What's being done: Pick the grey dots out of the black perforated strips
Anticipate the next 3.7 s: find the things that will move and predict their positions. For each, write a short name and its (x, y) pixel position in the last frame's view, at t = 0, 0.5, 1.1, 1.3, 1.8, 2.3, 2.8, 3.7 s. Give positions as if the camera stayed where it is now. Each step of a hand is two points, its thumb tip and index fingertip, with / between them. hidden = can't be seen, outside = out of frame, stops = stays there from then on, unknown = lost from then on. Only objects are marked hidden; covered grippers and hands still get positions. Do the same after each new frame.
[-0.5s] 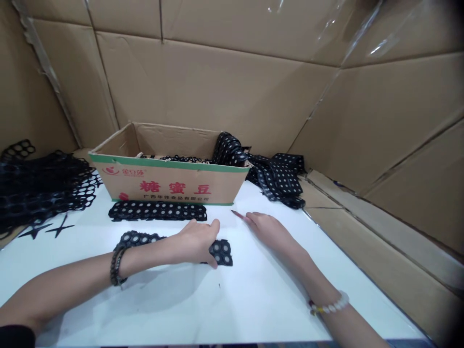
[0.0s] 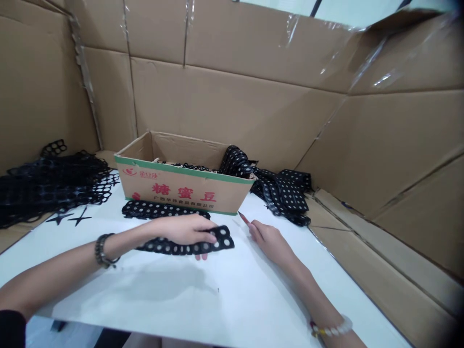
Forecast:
black perforated strip with grey dots: (185, 246) (102, 275) (159, 273) (162, 268) (162, 268) (160, 283) (159, 286) (158, 267)
thin reddish pick tool: (252, 227) (248, 232) (200, 229) (205, 232) (201, 238) hidden hidden (199, 236)
left hand: (216, 240)/(211, 248) (147, 240)/(137, 244) (196, 233)/(194, 245) (195, 231)/(196, 242) (193, 229)/(192, 244) (187, 237)/(184, 248) (186, 239)/(183, 248) (192, 237)/(185, 245)
right hand: (252, 225)/(254, 236) (246, 229)/(248, 238) (204, 231)/(199, 233) (205, 234)/(201, 237) (208, 245)/(206, 248) (208, 253)/(196, 243) (204, 249)/(194, 244) (201, 238)/(203, 249)

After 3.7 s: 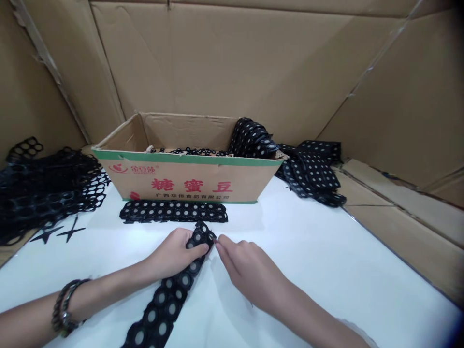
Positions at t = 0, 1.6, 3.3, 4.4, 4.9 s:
black perforated strip with grey dots: (172, 292) (182, 285) (173, 293) (176, 305) (177, 310)
left hand: (210, 244)/(202, 255) (204, 238)/(201, 249) (199, 233)/(190, 250) (200, 239)/(195, 255) (200, 243)/(197, 257)

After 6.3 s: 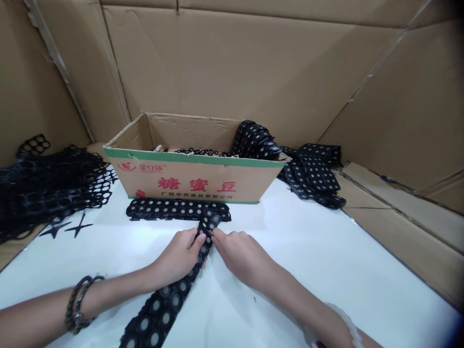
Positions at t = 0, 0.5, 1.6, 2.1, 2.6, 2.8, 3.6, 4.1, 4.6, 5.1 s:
black perforated strip with grey dots: (178, 287) (177, 290) (178, 289) (175, 292) (170, 289) (171, 289) (173, 277) (173, 285) (177, 277) (187, 272)
left hand: (207, 231)/(203, 249) (204, 235)/(198, 249) (205, 234)/(197, 250) (207, 236)/(195, 251) (209, 241)/(195, 254) (210, 241)/(196, 253) (214, 240)/(209, 253) (210, 241)/(204, 254) (212, 241)/(202, 250) (209, 233)/(197, 247)
right hand: (218, 240)/(220, 248) (225, 245)/(215, 240) (227, 253)/(218, 253) unknown

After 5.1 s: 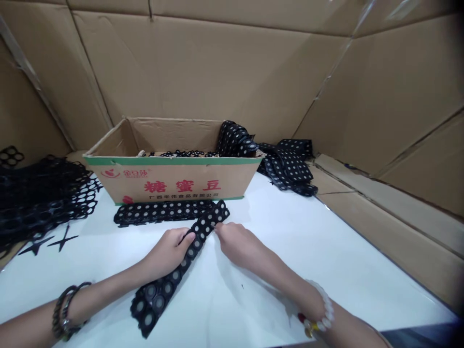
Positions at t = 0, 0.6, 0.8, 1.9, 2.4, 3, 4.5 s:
thin reddish pick tool: hidden (219, 226) (210, 228) (205, 224) (210, 222) (210, 230) hidden
left hand: (197, 230)/(187, 245) (195, 233)/(192, 245) (195, 233)/(192, 246) (200, 234)/(193, 246) (201, 233)/(196, 247) (199, 228)/(198, 241) (194, 228)/(199, 238)
right hand: (225, 232)/(224, 241) (221, 226)/(231, 241) (210, 229)/(219, 244) (209, 228)/(210, 237) (214, 224)/(215, 235) (211, 230)/(219, 248) (207, 230)/(211, 245)

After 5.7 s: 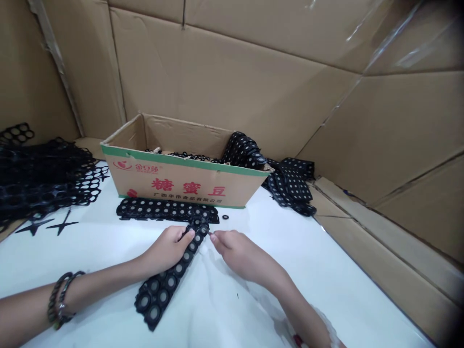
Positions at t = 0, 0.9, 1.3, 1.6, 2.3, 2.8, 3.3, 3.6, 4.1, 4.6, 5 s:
black perforated strip with grey dots: (178, 268) (176, 277) (176, 267) (171, 263) (175, 266) (185, 257) (184, 260) (183, 264) (183, 271) (180, 266) (180, 259)
left hand: (197, 230)/(188, 245) (198, 237)/(184, 249) (199, 230)/(196, 242) (198, 225)/(197, 238) (193, 238)/(190, 243) (202, 236)/(200, 241) (200, 232)/(199, 243) (198, 233)/(197, 245) (194, 238)/(185, 253) (198, 237)/(197, 244) (199, 233)/(204, 237)
right hand: (215, 230)/(222, 251) (208, 246)/(202, 246) (212, 244)/(201, 228) (233, 203)/(225, 206) (231, 211)/(235, 211) (251, 168)/(253, 167) (221, 217)/(219, 223) (212, 242)/(211, 247) (212, 251)/(202, 249) (210, 243)/(200, 220) (202, 224)/(199, 235)

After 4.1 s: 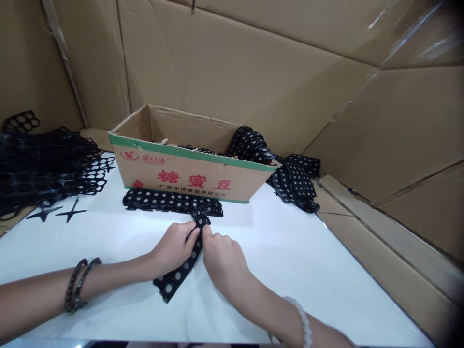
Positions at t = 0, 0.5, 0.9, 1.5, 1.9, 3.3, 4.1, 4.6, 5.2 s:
black perforated strip with grey dots: (189, 261) (186, 256) (186, 249) (186, 244) (185, 252) (192, 234) (194, 240) stops
left hand: (200, 230)/(191, 244) (204, 229)/(202, 236) (205, 225)/(210, 229) (201, 217)/(205, 219) (200, 223)/(199, 235) (198, 217)/(195, 230) (199, 222)/(190, 232) (199, 221)/(200, 232) (197, 224)/(190, 237)
right hand: (217, 243)/(207, 241) (216, 235)/(205, 212) (209, 216)/(205, 227) (214, 224)/(200, 209) (221, 238)/(201, 213) (214, 214)/(204, 210) (259, 146)/(274, 122) (217, 232)/(206, 212) (222, 236)/(204, 216)

